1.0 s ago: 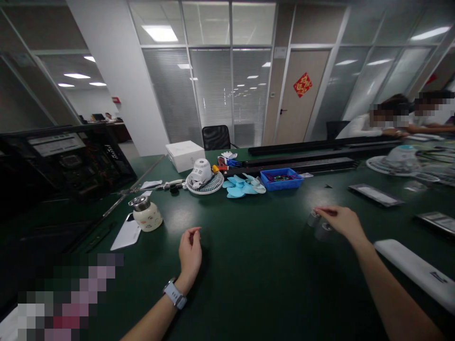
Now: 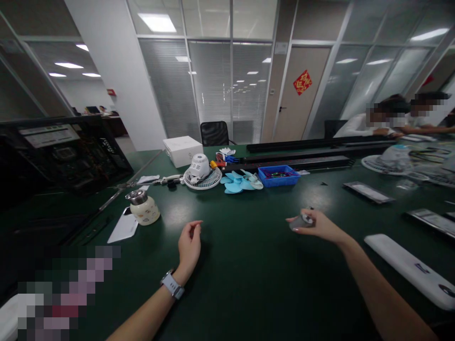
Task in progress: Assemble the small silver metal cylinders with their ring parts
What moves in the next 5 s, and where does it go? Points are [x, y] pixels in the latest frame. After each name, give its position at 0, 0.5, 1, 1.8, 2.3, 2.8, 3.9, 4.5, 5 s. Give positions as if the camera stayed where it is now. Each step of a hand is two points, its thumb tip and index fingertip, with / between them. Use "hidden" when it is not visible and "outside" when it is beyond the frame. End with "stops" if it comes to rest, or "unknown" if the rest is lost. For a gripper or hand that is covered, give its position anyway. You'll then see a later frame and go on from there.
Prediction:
small silver metal cylinder: [299, 224] [232, 243] [243, 234] [246, 232] [274, 218] [318, 226] hidden [318, 226] [318, 226]
tiny dark metal ring: [258, 223] [224, 235] [219, 232] [220, 239] [220, 239] [220, 239] [280, 207] [318, 219] [318, 219]
left hand: [199, 225]/[201, 223] [221, 235]/[227, 232] [218, 234]/[220, 231] [199, 224]/[198, 223] [200, 224]/[199, 224] [202, 225]/[200, 224] stops
right hand: [293, 232]/[296, 226] [230, 245]/[228, 246] [241, 242]/[240, 231] [242, 239]/[246, 230] [275, 221]/[274, 213] [318, 230]/[319, 224] [281, 213]/[278, 209] [322, 221]/[319, 218] [321, 223]/[319, 220]

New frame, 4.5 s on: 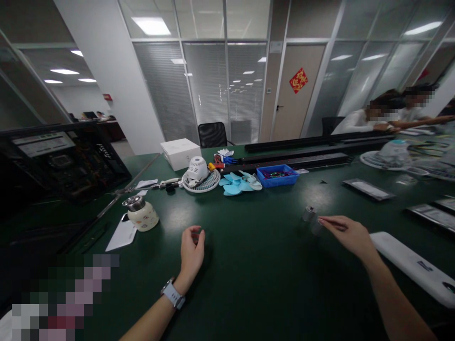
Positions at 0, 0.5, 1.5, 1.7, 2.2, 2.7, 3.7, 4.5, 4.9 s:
small silver metal cylinder: [308, 214] [308, 214] [273, 215] [238, 242] [245, 238] [249, 235] [312, 206] [311, 217] [311, 217]
tiny dark metal ring: [319, 219] [319, 219] hidden hidden [221, 234] [221, 237] [222, 243] [222, 243] [281, 201]
left hand: [203, 230]/[199, 228] [203, 231]/[199, 229] [214, 233]/[211, 226] [226, 243]/[228, 231] [221, 238]/[223, 234] [220, 238]/[219, 232] [208, 230]/[208, 226] [204, 228]/[202, 226] [203, 228]/[201, 227]
right hand: [323, 220]/[320, 217] [322, 223]/[320, 220] [270, 221]/[271, 215] [235, 249]/[235, 239] [242, 242]/[240, 230] [246, 243]/[245, 224] [305, 207]/[310, 204] [222, 251]/[220, 239] [283, 207]/[279, 204]

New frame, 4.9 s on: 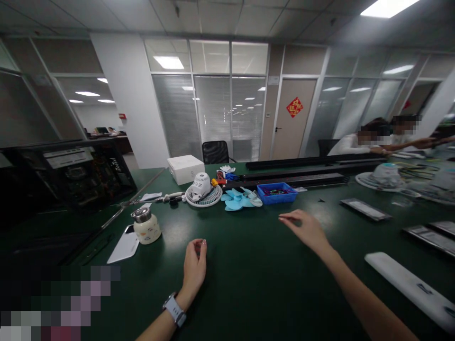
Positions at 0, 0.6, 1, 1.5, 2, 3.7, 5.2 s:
small silver metal cylinder: [318, 245] [318, 245] [317, 244] [267, 256] [237, 273] [320, 247] [321, 248]
tiny dark metal ring: [279, 217] [310, 228] [291, 235] [264, 247] [231, 261] [221, 260] [324, 241]
left hand: [204, 241]/[202, 241] [205, 242]/[203, 241] [206, 242]/[204, 241] [219, 249]/[219, 243] [229, 259]/[233, 261] [207, 242]/[207, 244] [206, 243]/[208, 245]
right hand: [281, 223]/[278, 221] [311, 227]/[309, 228] [320, 244]/[317, 237] [265, 258]/[264, 252] [230, 275]/[228, 273] [324, 254]/[316, 240] [325, 243]/[324, 240]

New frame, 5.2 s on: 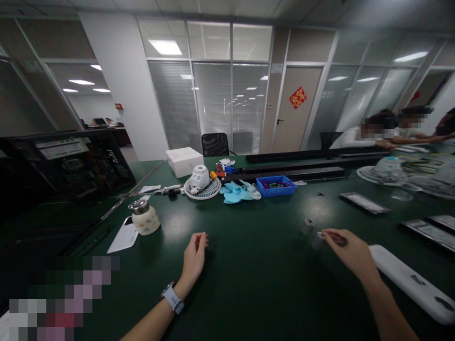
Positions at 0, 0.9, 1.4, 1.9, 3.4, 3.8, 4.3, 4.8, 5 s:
small silver metal cylinder: [307, 226] [292, 225] [235, 252] [237, 258] [271, 220] [309, 227] stops
tiny dark metal ring: [322, 233] hidden hidden [228, 249] [219, 251] [219, 251] [219, 251] [278, 214] [311, 218]
left hand: [205, 235]/[206, 237] [211, 237]/[211, 236] [223, 248]/[229, 240] [225, 249]/[228, 248] [205, 235]/[204, 233] stops
right hand: [323, 235]/[322, 232] [288, 228]/[291, 223] [232, 253]/[227, 244] [234, 246]/[223, 250] [268, 225]/[269, 217] [306, 224]/[308, 223] [228, 252]/[227, 238] [280, 218]/[278, 217] [310, 217]/[310, 217]

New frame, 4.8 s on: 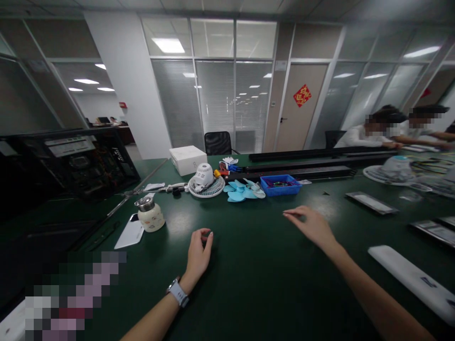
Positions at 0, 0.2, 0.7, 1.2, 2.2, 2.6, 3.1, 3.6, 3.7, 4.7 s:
small silver metal cylinder: [326, 240] [326, 240] [326, 240] [326, 240] [240, 245] [245, 244] [246, 243] [262, 239] [293, 235] [322, 241]
tiny dark metal ring: [284, 213] [316, 218] [314, 220] hidden hidden [225, 242] [223, 249] stops
left hand: [211, 234]/[209, 232] [211, 234]/[209, 231] [211, 234]/[209, 231] [212, 234]/[209, 232] [240, 242]/[239, 237] [224, 242]/[224, 238] [201, 231]/[200, 232] stops
right hand: [286, 217]/[284, 216] [316, 217]/[316, 217] [317, 221]/[317, 220] [315, 243]/[313, 235] [236, 255]/[238, 238] [243, 250]/[243, 238] [243, 253]/[245, 233] [259, 245]/[258, 233] [288, 238]/[286, 227] [222, 255]/[221, 243]

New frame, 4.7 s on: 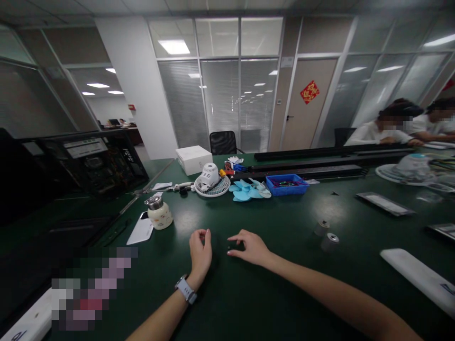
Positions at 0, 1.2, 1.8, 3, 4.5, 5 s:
small silver metal cylinder: [321, 227] [321, 227] [283, 225] [239, 245] [253, 241] [253, 241]
left hand: [207, 230]/[207, 234] [208, 230]/[207, 233] [219, 233]/[217, 232] [230, 244]/[230, 241] [209, 232]/[212, 239] [212, 234]/[214, 241]
right hand: [228, 253]/[227, 242] [323, 231]/[335, 222] [279, 228]/[285, 227] [238, 256]/[238, 241] [261, 233]/[253, 225] [257, 236]/[249, 231]

